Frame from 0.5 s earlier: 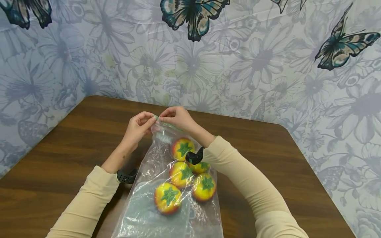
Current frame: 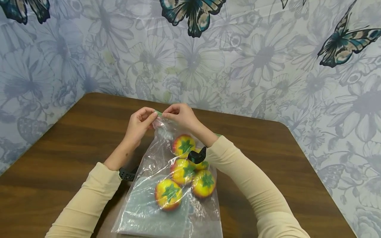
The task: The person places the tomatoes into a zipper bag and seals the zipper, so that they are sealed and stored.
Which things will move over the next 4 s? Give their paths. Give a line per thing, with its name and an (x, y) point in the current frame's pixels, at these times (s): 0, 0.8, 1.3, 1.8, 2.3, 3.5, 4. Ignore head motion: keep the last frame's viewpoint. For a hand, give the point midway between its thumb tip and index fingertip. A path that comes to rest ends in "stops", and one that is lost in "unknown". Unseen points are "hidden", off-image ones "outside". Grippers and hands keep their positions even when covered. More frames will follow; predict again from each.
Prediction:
left hand: (155, 113) (153, 116) (150, 116) (146, 114) (144, 115) (144, 119) (176, 159)
right hand: (162, 116) (179, 124) (193, 127) (203, 127) (212, 129) (209, 129) (208, 130)

